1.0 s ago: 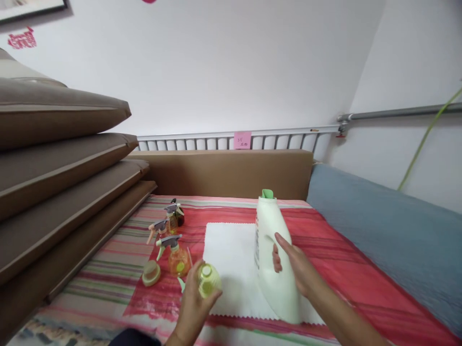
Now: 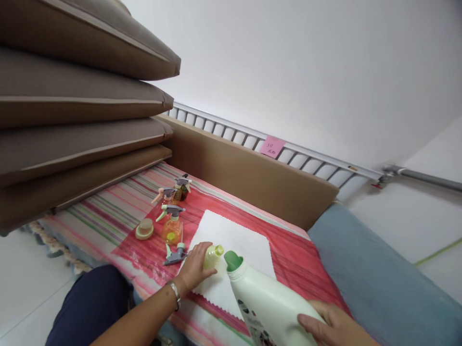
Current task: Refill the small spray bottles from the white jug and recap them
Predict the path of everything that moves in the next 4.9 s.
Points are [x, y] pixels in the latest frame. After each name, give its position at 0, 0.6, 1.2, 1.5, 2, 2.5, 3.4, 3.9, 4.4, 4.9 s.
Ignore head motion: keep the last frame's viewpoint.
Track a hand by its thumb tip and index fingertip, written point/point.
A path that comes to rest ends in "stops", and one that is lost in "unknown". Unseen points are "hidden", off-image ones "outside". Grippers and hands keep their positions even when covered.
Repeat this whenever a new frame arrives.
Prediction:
white detergent jug with green spout: [278, 309] [276, 296] [277, 291] [278, 291] [280, 291] [279, 290] [278, 286] stops
right hand: [293, 311]/[296, 331] [275, 285]/[289, 300] [277, 281]/[293, 295] [278, 280]/[293, 293] [278, 280]/[293, 292] [277, 279]/[292, 291] [278, 277]/[290, 288] stops

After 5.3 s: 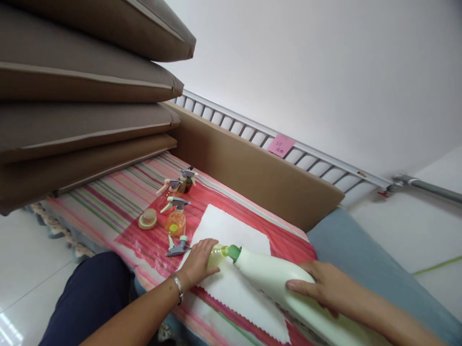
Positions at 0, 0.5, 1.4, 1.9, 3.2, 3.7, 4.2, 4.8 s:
white detergent jug with green spout: [290, 290] [290, 289] [290, 289] [288, 299] [267, 257] stops
yellow-green spray bottle: [216, 256] [216, 255] [215, 255] [214, 254] [201, 267] [169, 252] [164, 245] [203, 267]
gray and pale green trigger spray head: [177, 248] [177, 248] [177, 248] [177, 248] [177, 248] [189, 249] [202, 250] [283, 256]
left hand: [217, 270]/[219, 243] [217, 271]/[219, 243] [217, 270]/[219, 243] [216, 269]/[216, 242] [207, 281]/[205, 249] [175, 260]/[169, 234] [171, 254]/[165, 225] [206, 281]/[205, 251]
right hand: [288, 281]/[300, 291] [288, 280]/[300, 289] [287, 280]/[299, 290] [285, 289]/[299, 303] [296, 283]/[299, 279] [187, 255]/[181, 240] [200, 257]/[200, 249] [281, 256]/[272, 258]

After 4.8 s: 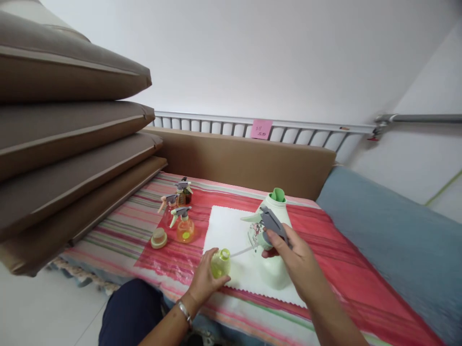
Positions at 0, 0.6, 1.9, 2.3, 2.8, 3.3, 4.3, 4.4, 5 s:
gray and pale green trigger spray head: [269, 228] [230, 241] [227, 239] stops
left hand: [226, 277]/[218, 250] [228, 278]/[220, 250] [229, 278]/[220, 248] [229, 278]/[220, 248] [230, 280]/[220, 249] [229, 280]/[219, 249] [230, 281]/[219, 247] [231, 279]/[218, 245] [227, 256]/[224, 246]
right hand: [267, 228]/[264, 233] [230, 243]/[233, 251] [224, 244]/[226, 249] [226, 244]/[226, 245] [228, 247]/[229, 247] [228, 246]/[230, 250] [229, 248]/[230, 251] [229, 248]/[230, 251] [225, 245]/[227, 244]

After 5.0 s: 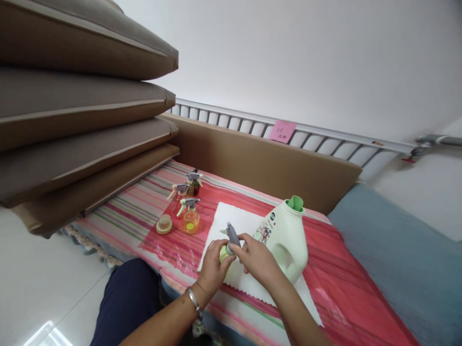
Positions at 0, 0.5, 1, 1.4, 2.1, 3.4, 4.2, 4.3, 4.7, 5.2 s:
yellow-green spray bottle: [225, 257] [226, 256] [224, 265] [219, 265] stops
left hand: [231, 254]/[230, 243] [235, 252]/[231, 244] [237, 251]/[234, 244] [239, 256]/[236, 246] [236, 254]/[232, 243] [235, 258]/[234, 244] [235, 258]/[234, 240] [235, 257]/[235, 243] [233, 258]/[233, 246] [228, 249]/[222, 238]

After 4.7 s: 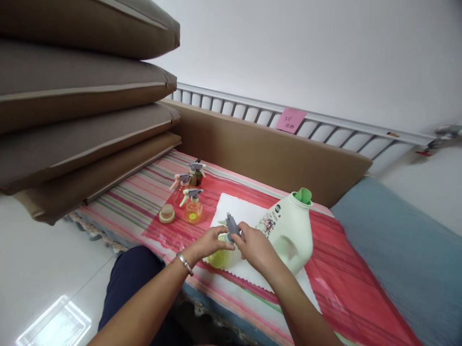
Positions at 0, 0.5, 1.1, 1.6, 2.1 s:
left hand: [238, 250]/[237, 238] [232, 241]/[226, 230] [241, 247]/[232, 234] [240, 249]/[232, 233] [239, 245]/[233, 236]

